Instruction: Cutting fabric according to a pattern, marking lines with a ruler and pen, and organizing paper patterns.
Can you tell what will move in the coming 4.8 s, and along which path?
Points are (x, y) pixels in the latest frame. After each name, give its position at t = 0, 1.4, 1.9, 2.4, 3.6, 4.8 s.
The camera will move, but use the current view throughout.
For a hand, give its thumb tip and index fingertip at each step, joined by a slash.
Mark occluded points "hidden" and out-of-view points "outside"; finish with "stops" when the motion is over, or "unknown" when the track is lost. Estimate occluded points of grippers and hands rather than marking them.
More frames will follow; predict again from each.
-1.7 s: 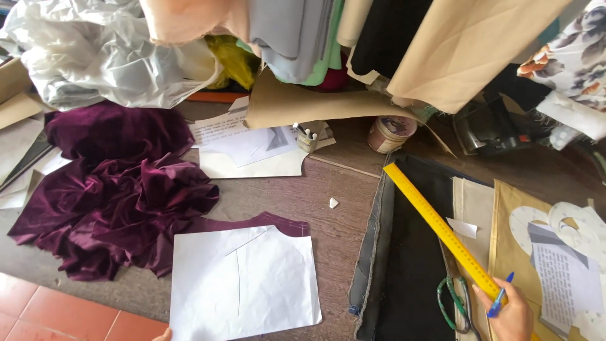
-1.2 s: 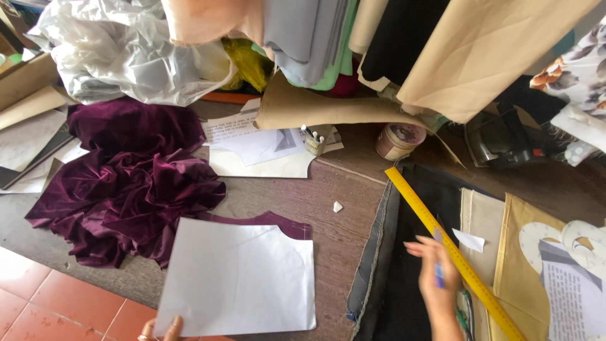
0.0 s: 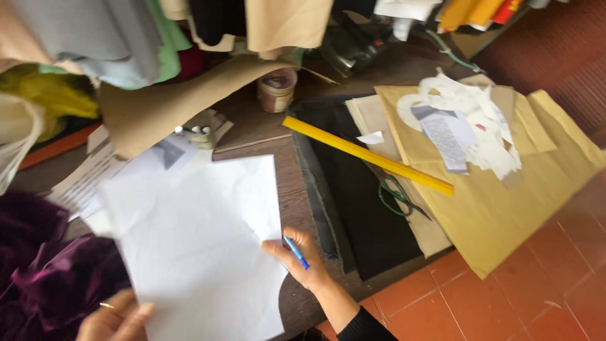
white paper pattern sheet: (199, 246) (197, 244) (201, 244) (201, 240) (203, 238) (206, 231)
blue ballpoint pen: (295, 251) (330, 200) stops
left hand: (153, 307)/(156, 292) (184, 286)/(176, 298) (189, 287)/(180, 298) (188, 286)/(180, 294) (190, 284)/(181, 291) (194, 277)/(187, 285)
right hand: (264, 245)/(259, 235) (318, 201)/(309, 197) stops

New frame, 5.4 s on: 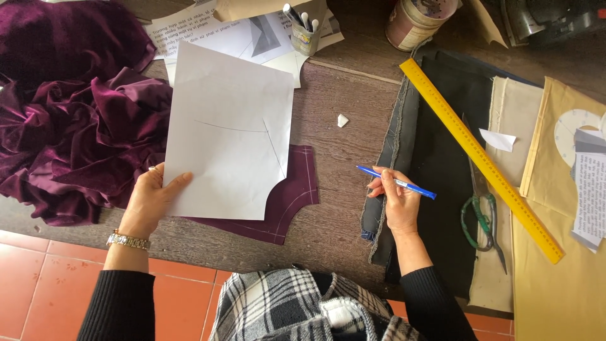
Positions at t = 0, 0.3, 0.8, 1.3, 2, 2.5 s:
white paper pattern sheet: (229, 133) (230, 133) (233, 135) (229, 133) (236, 138) (269, 157)
left hand: (197, 172)/(188, 174) (198, 172)/(188, 174) (200, 172)/(191, 175) (197, 170)/(189, 174) (204, 169)/(194, 175) (223, 188)/(229, 183)

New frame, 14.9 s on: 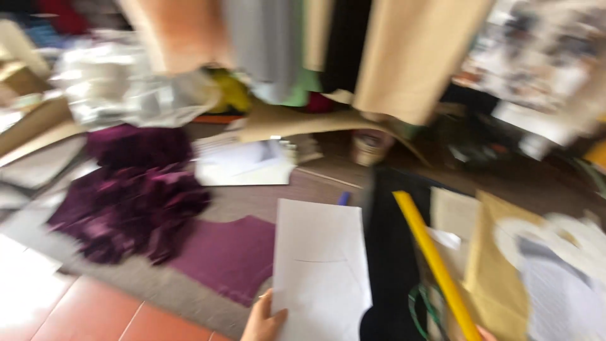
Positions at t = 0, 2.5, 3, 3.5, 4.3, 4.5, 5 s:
large yellow envelope: (535, 294) (535, 294) outside outside outside stops
left hand: (285, 312)/(284, 289) outside outside outside outside outside outside
right hand: (441, 317)/(455, 304) outside outside outside outside outside outside

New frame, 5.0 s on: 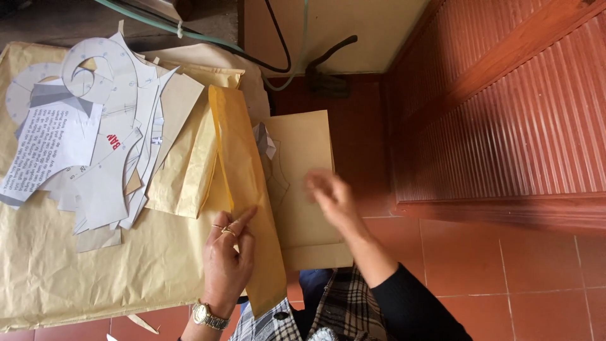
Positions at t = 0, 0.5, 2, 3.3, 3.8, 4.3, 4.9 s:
large yellow envelope: (128, 216) (121, 220) (114, 216) (95, 209) (95, 212) (93, 216) (101, 225)
folded brown paper sheets: (301, 180) (301, 180) (269, 169) (253, 174) (255, 173) (271, 183) (288, 182)
left hand: (242, 231)/(253, 208) (229, 235)/(241, 211) (296, 190)/(249, 211) (264, 194)/(211, 205) (259, 193)/(229, 220) (224, 246)/(213, 257) (229, 221)/(224, 225)
right hand: (311, 186)/(308, 175) (261, 205)/(273, 200) (333, 165)/(294, 168) (327, 171)/(307, 174) (329, 171)/(314, 158) (317, 186)/(306, 189) (300, 190)/(303, 181)

